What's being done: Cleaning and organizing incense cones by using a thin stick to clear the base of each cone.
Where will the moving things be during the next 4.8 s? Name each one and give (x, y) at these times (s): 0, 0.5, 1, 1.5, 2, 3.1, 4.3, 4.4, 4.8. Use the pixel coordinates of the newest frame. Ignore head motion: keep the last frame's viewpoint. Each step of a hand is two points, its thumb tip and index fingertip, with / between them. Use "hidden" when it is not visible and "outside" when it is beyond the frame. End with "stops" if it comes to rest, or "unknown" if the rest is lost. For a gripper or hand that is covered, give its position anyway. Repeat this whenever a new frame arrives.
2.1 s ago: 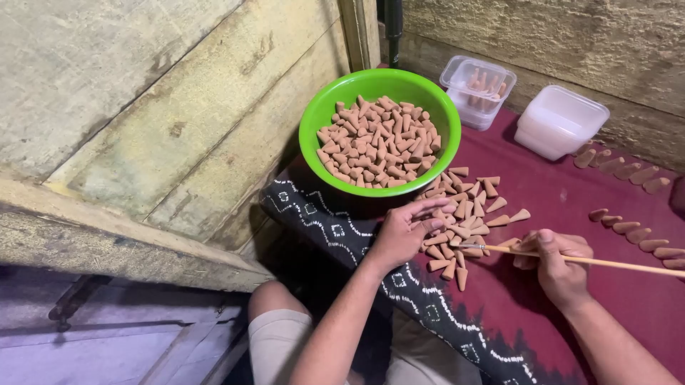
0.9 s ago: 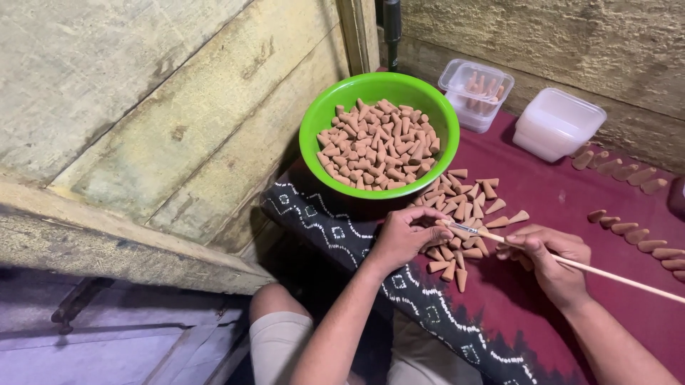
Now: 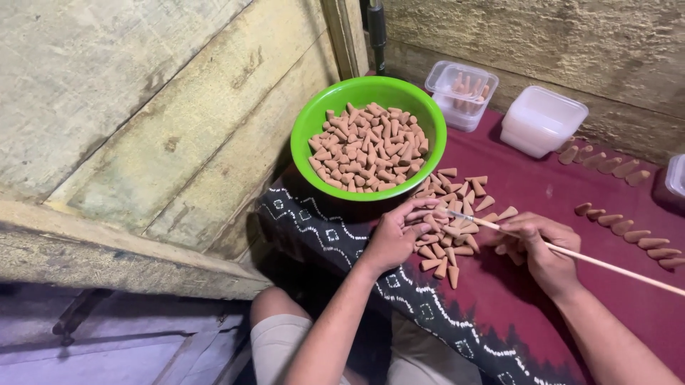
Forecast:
thin long wooden paintbrush: (563, 251) (577, 255) (577, 256) (567, 255) (562, 256) (580, 250) (563, 258) (571, 251) (559, 254)
left hand: (429, 228)/(442, 203) (435, 224)/(435, 200) (444, 230)/(436, 216) (440, 233)/(437, 222) (443, 235)/(437, 223) (441, 234)/(435, 224) (428, 228)/(434, 204) (429, 227)/(435, 203) (440, 233)/(441, 222)
right hand: (523, 229)/(503, 232) (529, 224)/(503, 234) (530, 222)/(502, 234) (525, 232)/(501, 232) (523, 232)/(502, 232) (518, 231)/(499, 249) (515, 231)/(499, 230) (521, 228)/(504, 248) (527, 235)/(506, 236)

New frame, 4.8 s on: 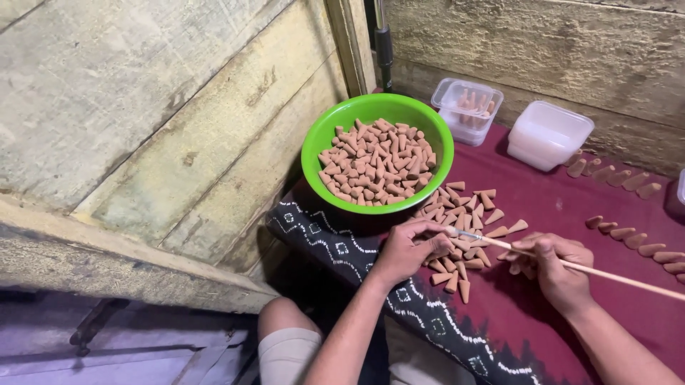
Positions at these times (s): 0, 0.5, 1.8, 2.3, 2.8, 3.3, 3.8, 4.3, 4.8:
thin long wooden paintbrush: (572, 265) (573, 262) (578, 262) (575, 264) (575, 257) (572, 260) (569, 265) (564, 281) (546, 270)
tan incense cone: (448, 233) (447, 233) (443, 233) (447, 232) (446, 231) (439, 235) (435, 233) (435, 233) (423, 230)
left hand: (450, 244)/(451, 233) (449, 239)/(448, 236) (454, 247)/(441, 237) (451, 242)/(449, 227) (447, 240)/(448, 229) (449, 241)/(453, 237) (440, 233)/(450, 229) (442, 232)/(450, 228) (427, 232)/(428, 235)
right hand: (538, 245)/(517, 247) (540, 244)/(519, 252) (533, 242)/(515, 257) (528, 245)/(512, 251) (545, 240)/(523, 249) (526, 238)/(512, 250) (519, 246)/(506, 251) (495, 264)/(491, 254) (504, 257)/(501, 254)

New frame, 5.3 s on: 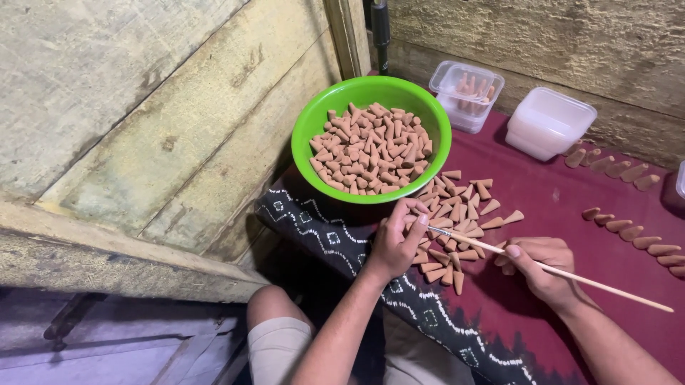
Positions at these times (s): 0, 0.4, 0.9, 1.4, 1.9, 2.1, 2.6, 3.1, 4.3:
thin long wooden paintbrush: (547, 268) (538, 273) (551, 256) (503, 251) (493, 249) stops
tan incense cone: (415, 219) (414, 221) (412, 220) (437, 221) (464, 242) (468, 248) (588, 191) hidden (583, 202)
left hand: (425, 217)/(426, 217) (422, 219)/(425, 218) (415, 223)/(424, 220) (449, 226)/(442, 214) (453, 239)/(466, 241) (458, 247)/(465, 248) (449, 227)/(445, 232) (447, 220)/(444, 226) (434, 211)/(442, 200)
right hand: (507, 247)/(497, 263) (498, 250)/(505, 276) (524, 225)/(517, 237) (491, 233)/(483, 221) (473, 256)/(476, 242) (470, 254)/(469, 250) (589, 190)/(591, 180) (587, 209)/(587, 200) (500, 238)/(490, 231)

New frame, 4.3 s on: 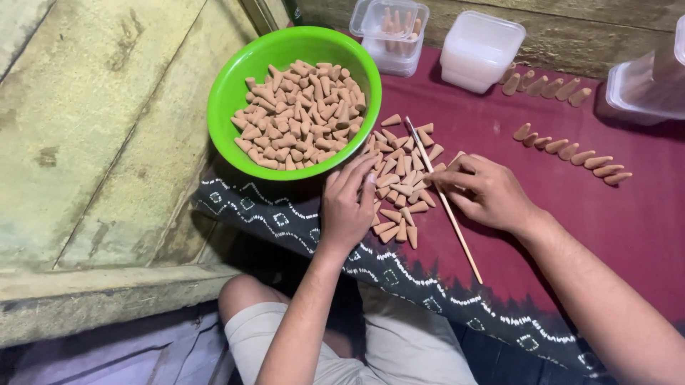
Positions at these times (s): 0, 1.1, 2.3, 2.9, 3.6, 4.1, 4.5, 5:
thin long wooden paintbrush: (443, 199) (443, 199) (498, 181) (499, 176) (491, 180) (601, 257) (659, 305) outside
tan incense cone: hidden hidden (376, 172) (377, 173) (372, 173) (457, 191) (528, 204) (555, 188)
left hand: (374, 173)/(380, 160) (367, 174)/(381, 165) (376, 183)/(372, 163) (383, 190)/(378, 170) (373, 184)/(363, 157) (457, 204)/(458, 171) (529, 220)/(537, 187) (558, 200)/(564, 174)
right hand: (447, 186)/(436, 182) (445, 192)/(434, 193) (464, 163)/(479, 164) (472, 173)/(471, 169) (452, 180)/(454, 169) (554, 235)/(554, 231) (617, 268)/(606, 262) outside/(679, 246)

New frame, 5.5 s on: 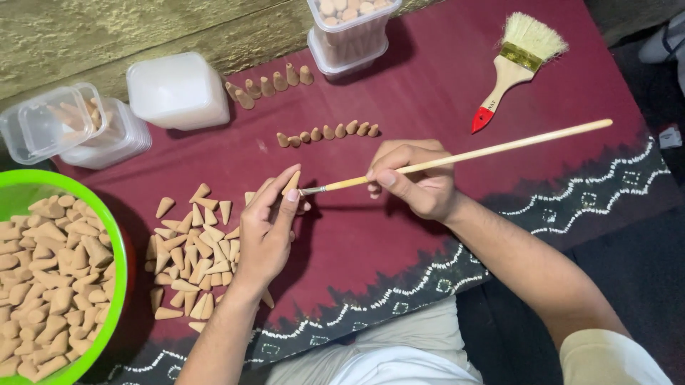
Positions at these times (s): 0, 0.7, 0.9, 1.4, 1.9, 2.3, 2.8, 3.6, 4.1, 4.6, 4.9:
thin long wooden paintbrush: (454, 159) (335, 248) (305, 255) (284, 269) (293, 270) (291, 271) (291, 274) (284, 283) (282, 279) (275, 263) (282, 239)
tan incense cone: (291, 183) (199, 291) (165, 316) (160, 319) (158, 325) (156, 319) (151, 314) (149, 319) (143, 318) (160, 309) (167, 304)
left hand: (288, 190)/(296, 167) (220, 296)/(189, 266) (184, 318)/(153, 293) (166, 327)/(152, 300) (160, 321)/(156, 308) (179, 316)/(141, 304) (156, 325)/(149, 289) (155, 320)/(139, 304) (153, 319)/(135, 303) (174, 309)/(155, 300) (173, 310)/(163, 298)
right hand: (376, 170)/(371, 184) (242, 287)/(247, 287) (219, 303)/(219, 299) (212, 308)/(207, 299) (231, 281)/(233, 278) (233, 282)/(233, 279) (223, 287)/(229, 284) (205, 300)/(215, 303) (206, 289)/(218, 293) (197, 287)/(225, 292) (203, 261)/(229, 272)

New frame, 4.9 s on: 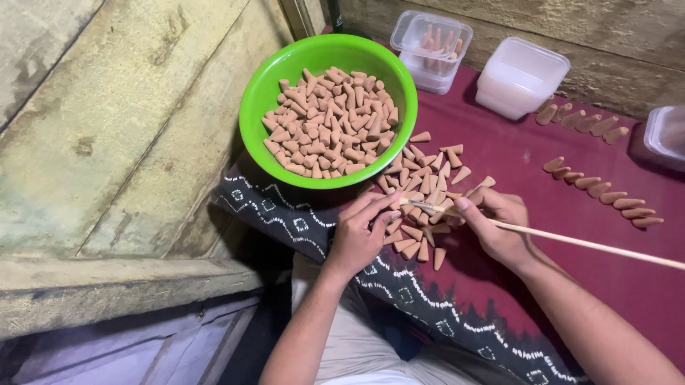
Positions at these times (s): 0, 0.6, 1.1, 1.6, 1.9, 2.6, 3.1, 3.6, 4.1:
thin long wooden paintbrush: (543, 234) (546, 237) (549, 239) (553, 252) (549, 262) (547, 256) (550, 268) (546, 264) (539, 261)
left hand: (395, 210)/(401, 197) (395, 211)/(402, 198) (395, 213)/(403, 200) (397, 215)/(397, 202) (393, 214)/(393, 199) (395, 214)/(391, 209) (395, 218)/(383, 217) (385, 212)/(404, 198) (383, 210)/(402, 192)
right hand: (458, 198)/(460, 221) (464, 193)/(468, 220) (459, 192)/(465, 215) (459, 201)/(468, 216) (456, 204)/(468, 217) (454, 216)/(463, 234) (448, 215)/(457, 229) (457, 230)/(466, 244) (445, 237)/(456, 245)

